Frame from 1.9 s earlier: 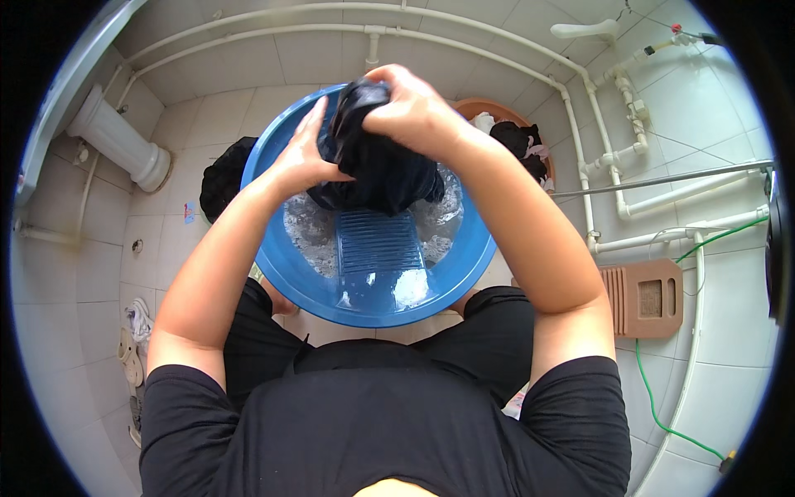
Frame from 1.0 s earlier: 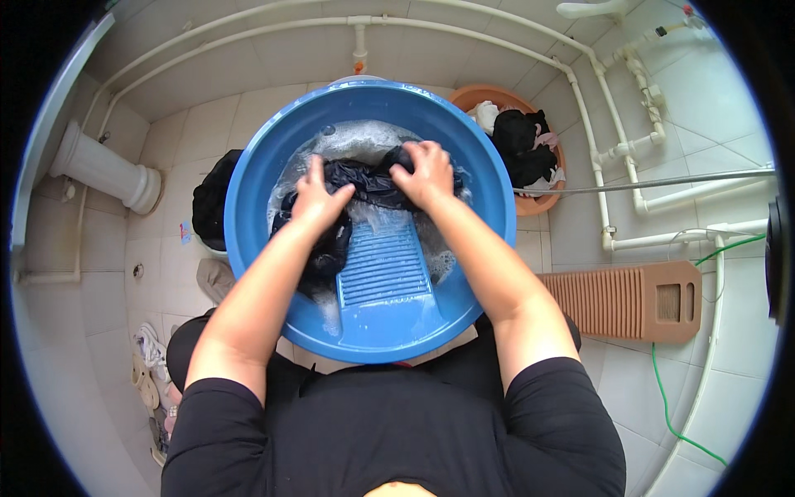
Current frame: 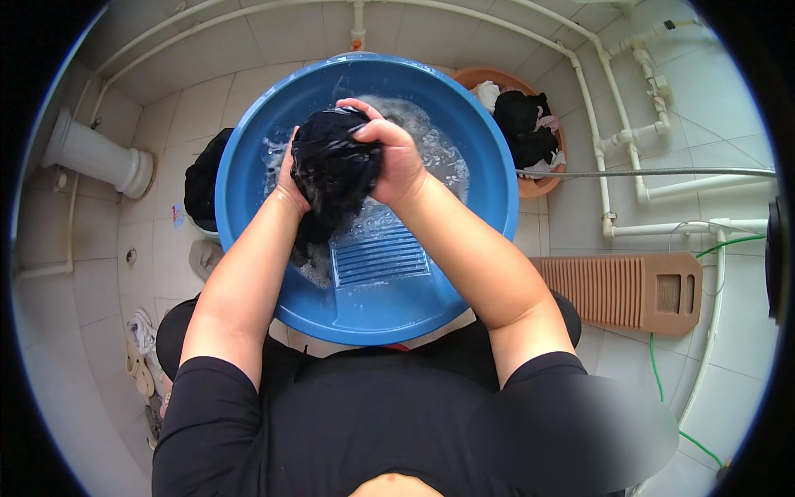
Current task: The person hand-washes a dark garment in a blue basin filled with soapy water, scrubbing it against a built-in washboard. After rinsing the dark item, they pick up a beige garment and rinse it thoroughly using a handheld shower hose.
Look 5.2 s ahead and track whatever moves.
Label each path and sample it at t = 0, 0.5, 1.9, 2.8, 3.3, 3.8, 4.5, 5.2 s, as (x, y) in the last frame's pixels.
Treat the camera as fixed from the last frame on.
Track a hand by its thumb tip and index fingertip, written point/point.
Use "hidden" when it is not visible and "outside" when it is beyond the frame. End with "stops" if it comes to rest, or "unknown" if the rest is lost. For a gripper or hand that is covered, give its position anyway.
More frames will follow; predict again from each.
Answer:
wet dark garment: (333, 164) (315, 210) (315, 192) (313, 195) (320, 165) (296, 161) (335, 208) (345, 220)
left hand: (311, 129)/(345, 124) (367, 232)/(370, 213) (367, 210)/(364, 202) (365, 196)/(361, 202) (365, 186)/(359, 155) (354, 169)/(348, 151) (382, 278)/(404, 250) (383, 181)/(377, 157)
right hand: (361, 132)/(337, 105) (382, 235)/(396, 233) (374, 215)/(392, 207) (383, 203)/(387, 205) (403, 173)/(401, 145) (387, 167)/(398, 158) (386, 182)/(399, 172) (377, 207)/(391, 207)

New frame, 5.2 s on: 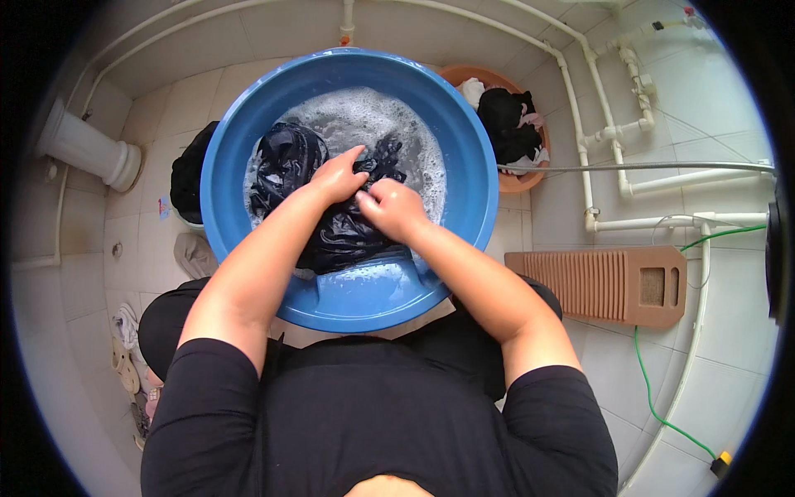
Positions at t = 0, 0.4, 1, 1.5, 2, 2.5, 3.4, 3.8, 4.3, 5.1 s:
wet dark garment: (325, 211) (307, 194) (293, 192) (292, 189) (292, 188) (289, 180) (328, 210) (349, 157) (349, 140) (367, 160)
left hand: (363, 173)/(358, 150) (343, 240)/(342, 232) (342, 230)/(339, 223) (346, 232)/(341, 229) (348, 255)/(348, 245) (353, 227)/(351, 227) (345, 228)/(346, 199) (313, 168)/(305, 151) (335, 166)/(319, 135) (343, 163)/(343, 120)
right hand: (357, 198)/(371, 199) (355, 241)/(367, 228) (352, 234)/(362, 228) (353, 239)/(364, 237) (355, 260)/(365, 245) (351, 218)/(357, 226) (342, 238)/(339, 183) (411, 114)/(405, 121) (375, 159)/(365, 132) (370, 172)/(352, 135)

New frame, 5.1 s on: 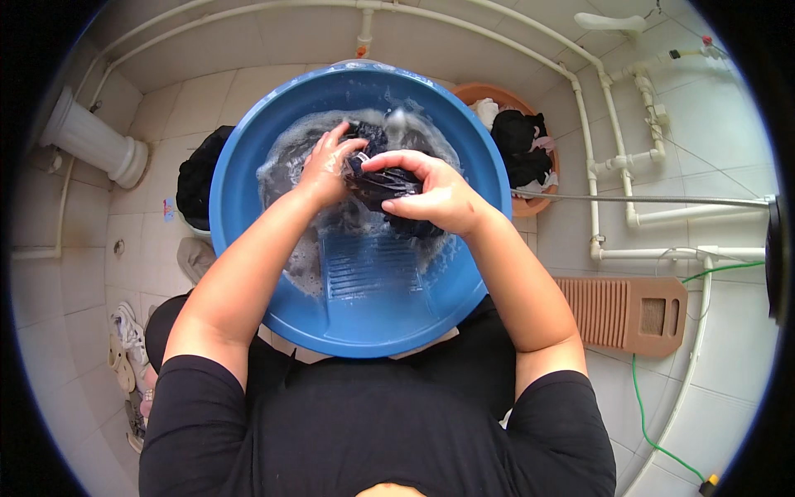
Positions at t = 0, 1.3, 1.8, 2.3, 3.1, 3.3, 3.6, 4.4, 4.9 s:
wet dark garment: (388, 184) (368, 227) (371, 230) (370, 235) (381, 263) (378, 248) (322, 199) (342, 166) (360, 177)
left hand: (361, 183)/(365, 138) (345, 192)/(333, 191) (353, 195)/(343, 186) (357, 199)/(346, 195) (367, 226)/(362, 232) (373, 214)/(356, 219) (265, 180)/(273, 183) (339, 176)/(317, 158) (347, 201)/(344, 145)
right hand: (393, 201)/(377, 160) (367, 198)/(382, 196) (366, 211)/(381, 204) (362, 215)/(376, 203) (370, 234)/(374, 235) (374, 218)/(383, 203) (402, 241)/(403, 208) (391, 184)/(398, 159) (399, 178)/(391, 151)

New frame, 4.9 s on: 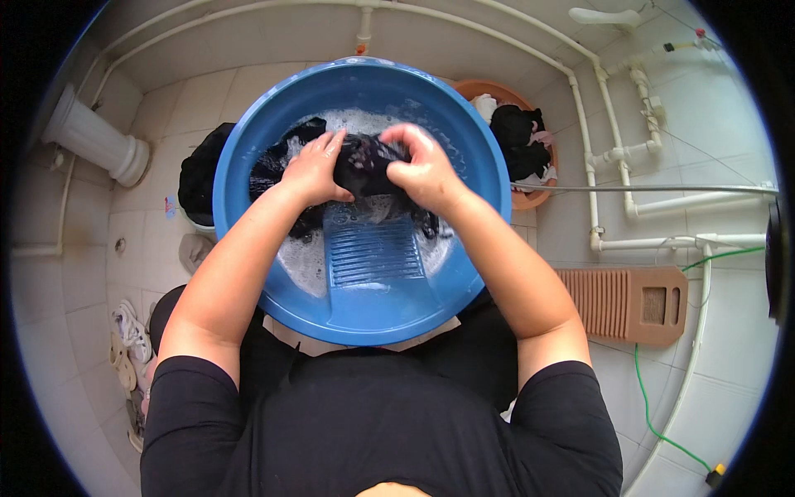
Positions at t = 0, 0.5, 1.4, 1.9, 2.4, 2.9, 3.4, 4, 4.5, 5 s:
wet dark garment: (358, 168) (290, 96) (299, 220) (295, 220) (294, 219) (297, 229) (300, 207) (330, 202) (322, 186) (340, 174)
left hand: (345, 193)/(341, 138) (342, 152)/(322, 119) (364, 235)/(364, 213) (365, 234)/(362, 220) (361, 234)/(358, 226) (362, 251)/(362, 239) (358, 232)/(353, 229) (295, 165)/(294, 161) (346, 219)/(339, 202) (339, 233)/(328, 211)
right hand: (396, 167)/(387, 140) (334, 30)/outside (371, 233)/(383, 238) (371, 235)/(379, 228) (367, 245)/(378, 241) (368, 269)/(377, 256) (359, 241)/(366, 240) (374, 201)/(383, 174) (363, 148)/(375, 133) (407, 150)/(412, 134)

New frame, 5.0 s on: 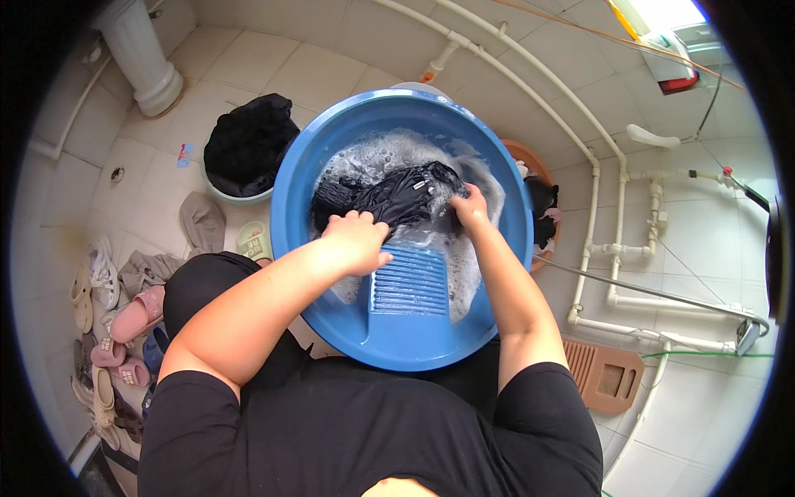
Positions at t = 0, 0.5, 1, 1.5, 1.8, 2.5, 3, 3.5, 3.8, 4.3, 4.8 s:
wet dark garment: (391, 199) (491, 116) (430, 185) (422, 181) (434, 182) (482, 179) (455, 152) (389, 179) (385, 168) (431, 227) (383, 229)
left hand: (386, 259)/(378, 233) (390, 205)/(378, 133) (384, 191)/(381, 151) (395, 199)/(398, 180) (386, 189)/(380, 174) (516, 162)/(518, 130) (420, 138)/(418, 100) (394, 221)/(406, 198) (378, 205)/(382, 178) (417, 271)/(417, 262) (412, 255)/(412, 235)
right hand: (452, 196)/(459, 182) (623, 99)/(594, 69) (475, 197)/(484, 166) (417, 216)/(421, 185) (443, 212)/(446, 202) (523, 166)/(541, 134) (512, 167)/(522, 153) (432, 240)/(432, 214) (436, 225)/(445, 205) (462, 218)/(456, 200) (422, 257)/(426, 247)

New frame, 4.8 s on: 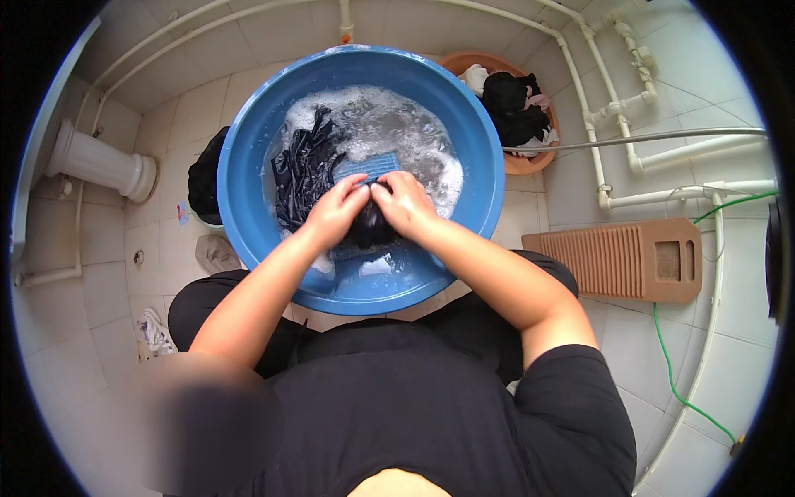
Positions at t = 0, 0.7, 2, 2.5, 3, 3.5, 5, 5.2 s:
wet dark garment: (325, 186) (307, 172) (303, 172) (310, 176) (343, 195) (374, 138) (370, 127) (373, 136)
left hand: (361, 196)/(361, 178) (359, 215)/(356, 205) (360, 226)/(359, 218) (354, 207)/(352, 186) (341, 193)/(344, 175) (316, 158)/(315, 150) (330, 100)/(353, 96) (334, 118)/(359, 113)
right hand: (374, 194)/(381, 183) (363, 214)/(372, 211) (361, 227)/(369, 227) (372, 186)/(376, 197) (344, 225)/(330, 158) (430, 83)/(419, 91) (403, 159)/(411, 108) (405, 127)/(402, 104)

